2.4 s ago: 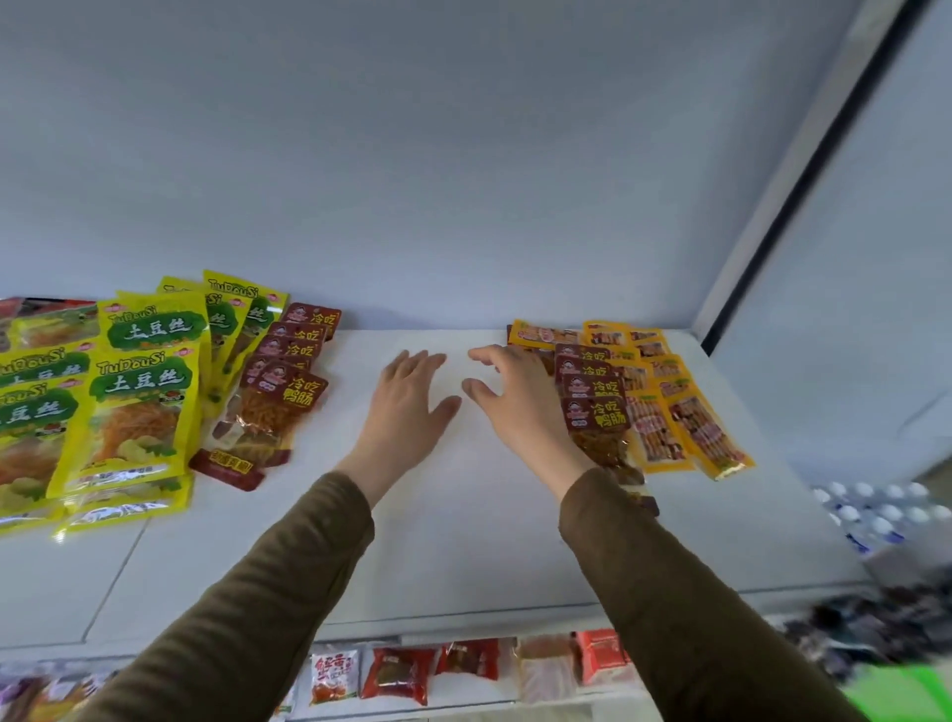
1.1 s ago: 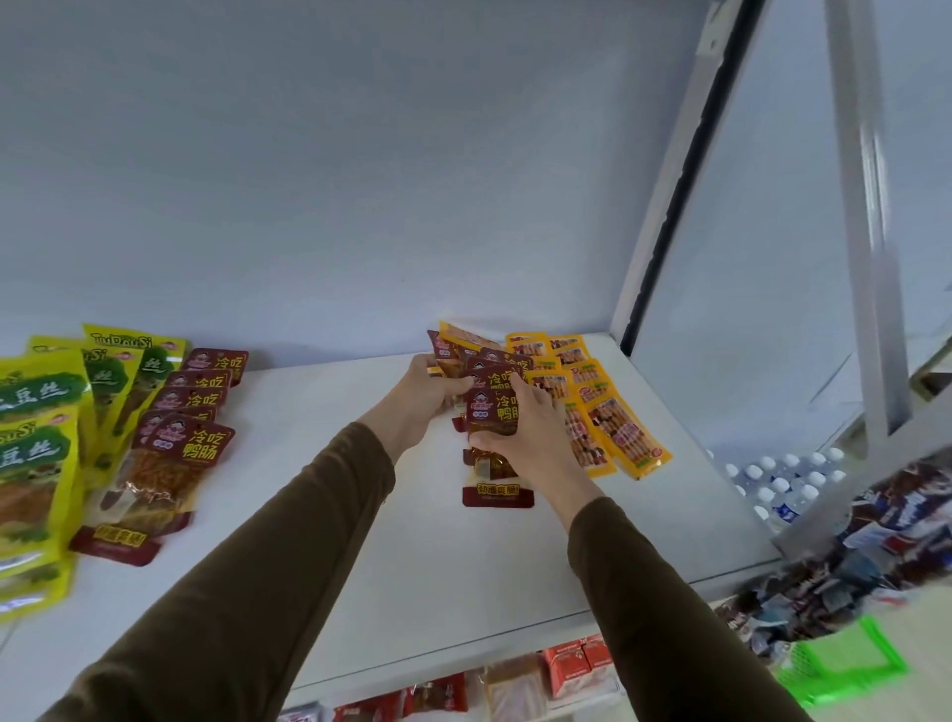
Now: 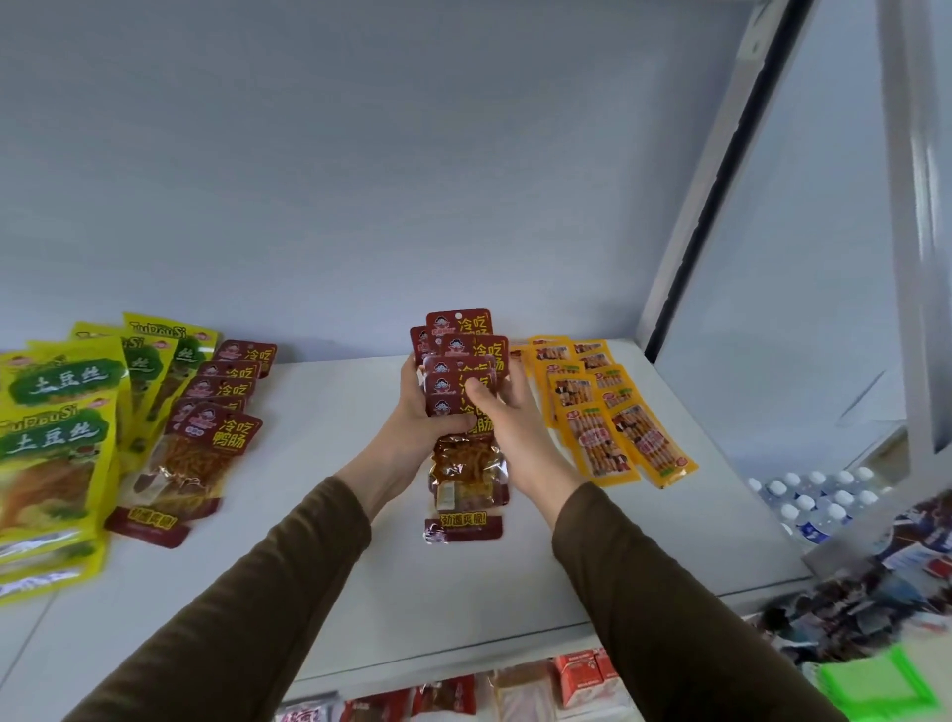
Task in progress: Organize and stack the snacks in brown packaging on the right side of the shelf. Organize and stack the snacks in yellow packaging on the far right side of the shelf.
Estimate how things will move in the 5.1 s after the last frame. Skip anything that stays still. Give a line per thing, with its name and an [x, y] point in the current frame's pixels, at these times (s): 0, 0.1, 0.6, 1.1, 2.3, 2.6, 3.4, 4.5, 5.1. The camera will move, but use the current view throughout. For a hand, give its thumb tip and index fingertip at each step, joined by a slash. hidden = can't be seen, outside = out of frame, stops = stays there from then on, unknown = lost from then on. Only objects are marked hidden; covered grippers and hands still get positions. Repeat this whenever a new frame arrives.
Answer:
stack of brown snack packets: [463, 421] [443, 421] [309, 414] [294, 434] stops
small bunch of yellow snack packets: [518, 351] [518, 351] [518, 351] [518, 351] [505, 360] [499, 362] [460, 389] [435, 403] [463, 408]
stack of yellow snack packets: [582, 418] [582, 418] [582, 418] [582, 418] [575, 415] [562, 408] [522, 411] [544, 409] [528, 397]
left hand: [478, 425]/[442, 358] [460, 418]/[420, 356] [316, 409]/[290, 366] [291, 423]/[245, 372] [514, 370]/[502, 335] [504, 368]/[497, 351] [472, 395]/[464, 368] [470, 417]/[448, 393] [480, 366]/[508, 376]
right hand: [468, 378]/[487, 352] [446, 384]/[467, 353] [319, 380]/[337, 362] [304, 386]/[330, 360] [572, 415]/[581, 369] [552, 394]/[559, 360] [510, 400]/[538, 352] [536, 379]/[550, 359] [529, 358]/[537, 333]

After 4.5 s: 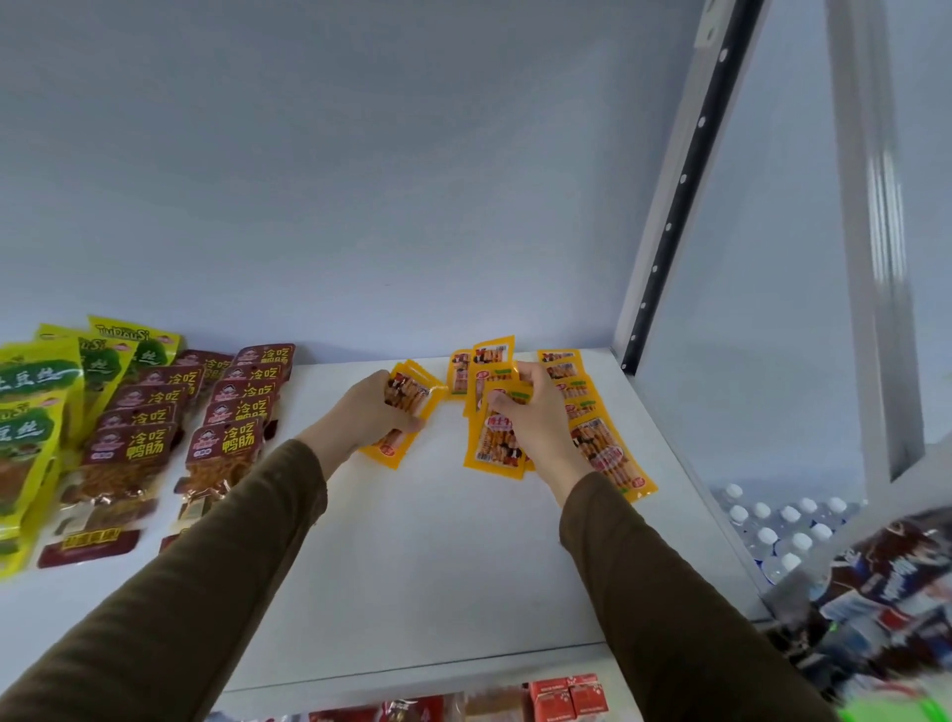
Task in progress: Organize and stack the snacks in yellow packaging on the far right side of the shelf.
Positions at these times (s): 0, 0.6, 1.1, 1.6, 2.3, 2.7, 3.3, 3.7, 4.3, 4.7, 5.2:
small bunch of yellow snack packets: [402, 411] [424, 416] [381, 402] [373, 403] hidden hidden hidden hidden hidden hidden hidden
stack of yellow snack packets: [500, 420] [472, 406] [406, 423] [398, 418] [351, 396] [315, 399] [310, 410] stops
stack of yellow snack packets: [597, 438] [597, 438] [597, 438] [597, 438] [597, 438] [597, 438] [597, 438] [587, 429] [588, 412] [572, 410] [491, 405]
left hand: [419, 427]/[401, 401] [420, 373]/[454, 385] [416, 406]/[397, 392] [408, 400]/[387, 391] [362, 387]/[337, 366] [328, 392]/[276, 344] [435, 381]/[428, 340] [560, 375]/[537, 343] [569, 365]/[551, 330] [536, 346]/[545, 349] [489, 393]/[489, 370]
right hand: [490, 388]/[509, 368] [473, 366]/[485, 340] [478, 361]/[495, 350] [489, 381]/[530, 333] [363, 367]/[384, 357] [332, 384]/[335, 353] [530, 395]/[521, 366] [579, 436]/[611, 387] [584, 416]/[630, 368] [564, 399]/[580, 383] [484, 390]/[486, 379]

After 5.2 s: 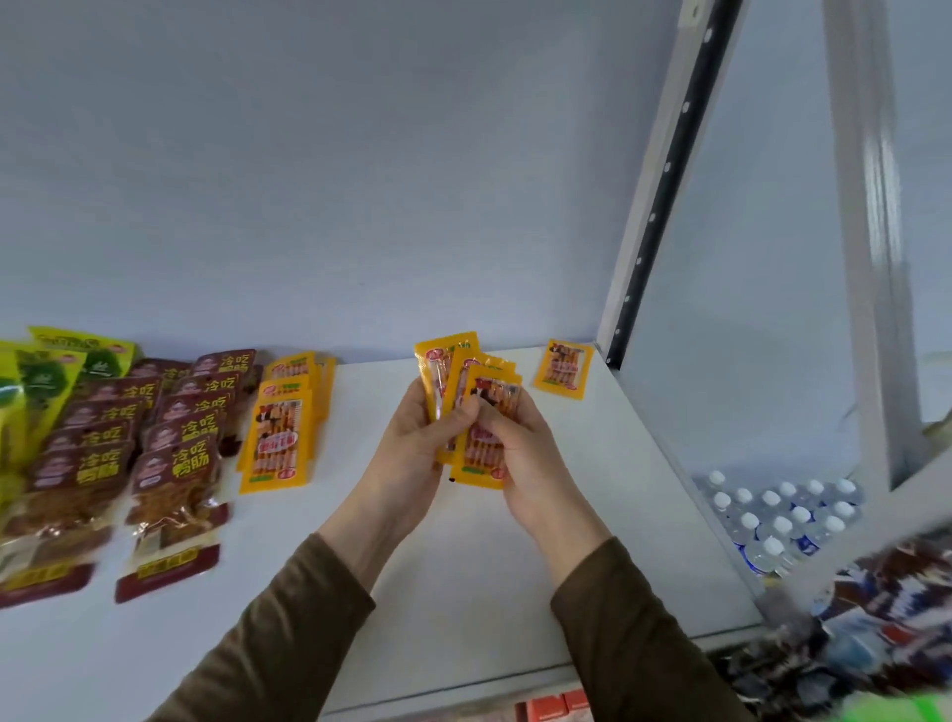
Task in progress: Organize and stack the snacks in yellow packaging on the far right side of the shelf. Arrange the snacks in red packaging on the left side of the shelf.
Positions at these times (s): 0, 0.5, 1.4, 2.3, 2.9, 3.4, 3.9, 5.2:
stack of yellow snack packets: [474, 414] [414, 418] [369, 410] [358, 424] [384, 403] [401, 411] [363, 433] hidden
single yellow snack packet: [450, 374] [450, 374] [441, 368] [423, 358] hidden hidden hidden hidden
single yellow snack packet: [564, 368] [559, 355] [454, 368] [445, 363] hidden hidden hidden hidden
left hand: [472, 401]/[472, 375] [419, 397]/[410, 388] [376, 387]/[366, 372] [364, 402]/[349, 390] [382, 377]/[320, 355] [379, 391]/[346, 362] [181, 485]/[169, 428] outside
right hand: [466, 397]/[469, 384] [539, 340]/[566, 341] [447, 384]/[477, 341] [425, 381]/[430, 363] [398, 393]/[416, 360] [434, 401]/[429, 374] [226, 460]/[225, 433] outside

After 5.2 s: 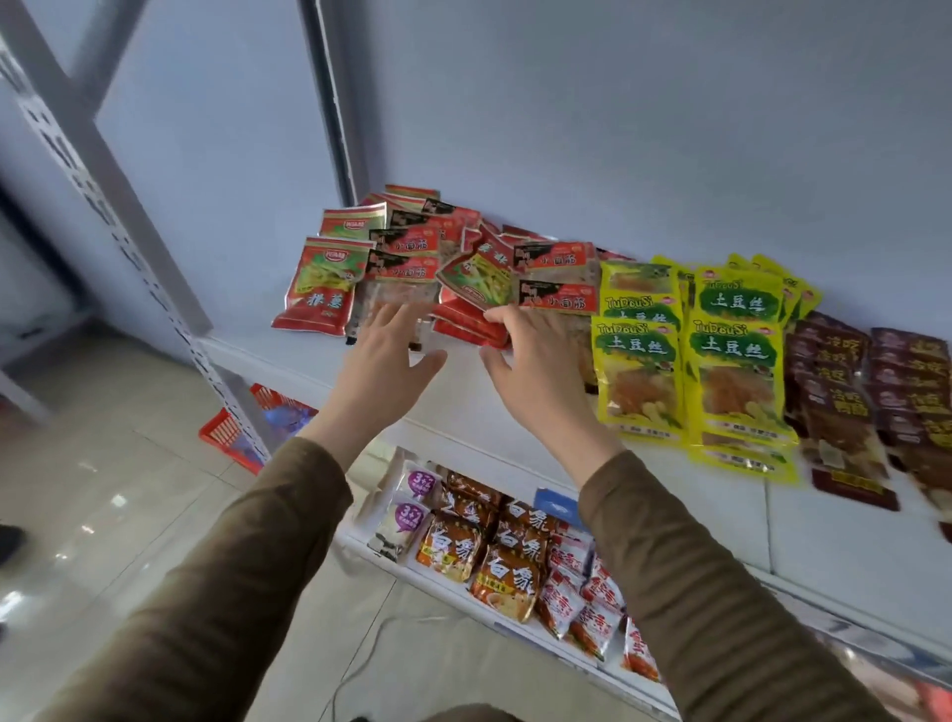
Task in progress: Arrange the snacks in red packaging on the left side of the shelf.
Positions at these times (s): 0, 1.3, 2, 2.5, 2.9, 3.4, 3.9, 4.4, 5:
stack of red and green snack bags: [333, 271] [310, 259] [318, 259] [324, 262] [329, 266] [336, 271] [342, 270] [338, 268] [331, 267]
left hand: [442, 348]/[432, 305] [335, 255]/[318, 222] [336, 247]/[320, 223] [345, 247]/[335, 219] [354, 242]/[342, 229] [364, 215]/[362, 231] [370, 214]/[373, 219] [333, 189]/[346, 207] [309, 218]/[316, 224]
right hand: [485, 343]/[491, 315] [329, 235]/[352, 219] [349, 236]/[366, 223] [355, 224]/[371, 223] [362, 213]/[382, 214] [373, 200]/[382, 208] [381, 198]/[405, 213] [396, 186]/[390, 206] [375, 212]/[377, 215]

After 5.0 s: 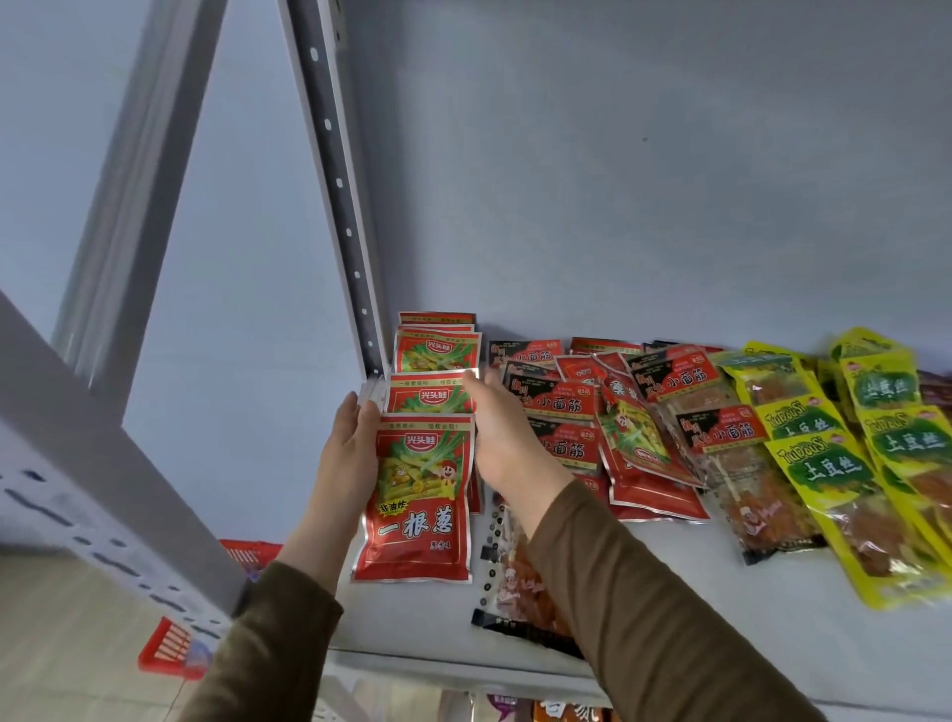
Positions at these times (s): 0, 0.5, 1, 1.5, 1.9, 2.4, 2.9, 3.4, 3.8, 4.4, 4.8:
stack of clear snack packets with red tops: [550, 479] [550, 479] [550, 479] [550, 479] [550, 479] [545, 483] [525, 471] [519, 468] [516, 464] [515, 468] [513, 458]
left hand: [371, 400]/[360, 393] [374, 407]/[399, 413] [375, 384]/[400, 396] [364, 391]/[393, 400] [373, 396]/[371, 389] [603, 529]/[588, 463] [579, 516]/[548, 449] [580, 496]/[556, 431] [580, 496]/[554, 430] [548, 523]/[538, 457] [578, 540]/[565, 472]
right hand: [463, 372]/[454, 370] [470, 404]/[455, 406] [465, 357]/[452, 372] [474, 371]/[454, 382] [468, 376]/[460, 375] [601, 410]/[600, 401] [577, 398]/[573, 404] [565, 372]/[558, 382] [559, 351]/[550, 365] [573, 363]/[538, 384] [555, 366]/[550, 370]

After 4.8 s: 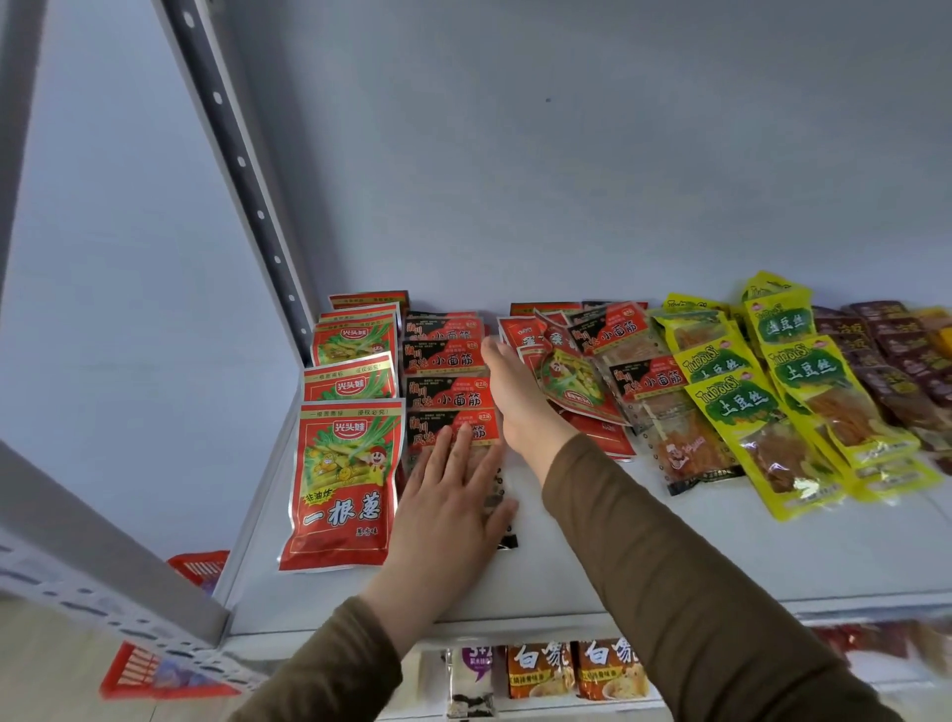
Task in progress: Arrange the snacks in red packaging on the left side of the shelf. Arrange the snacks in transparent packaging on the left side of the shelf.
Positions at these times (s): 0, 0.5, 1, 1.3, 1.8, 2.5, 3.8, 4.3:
bunch of red and green snack bags: [571, 377] [571, 377] [577, 375] [586, 419] [586, 416] [600, 458] [587, 459] [586, 459]
red and green snack bag: [528, 342] [528, 342] [528, 342] [528, 342] [528, 342] [528, 342] [524, 352] [553, 344]
left hand: [515, 493]/[501, 432] [542, 392]/[523, 347] [547, 366]/[541, 323] [562, 429]/[561, 400] [581, 402]/[521, 342] [585, 453]/[573, 379] [642, 473]/[601, 394] [642, 477]/[602, 395]
right hand: [483, 332]/[483, 337] [619, 320]/[615, 306] [630, 355]/[620, 352] [600, 372]/[602, 356] [574, 393]/[597, 361] [590, 419]/[609, 367] [568, 337]/[584, 314] [590, 306]/[586, 317]

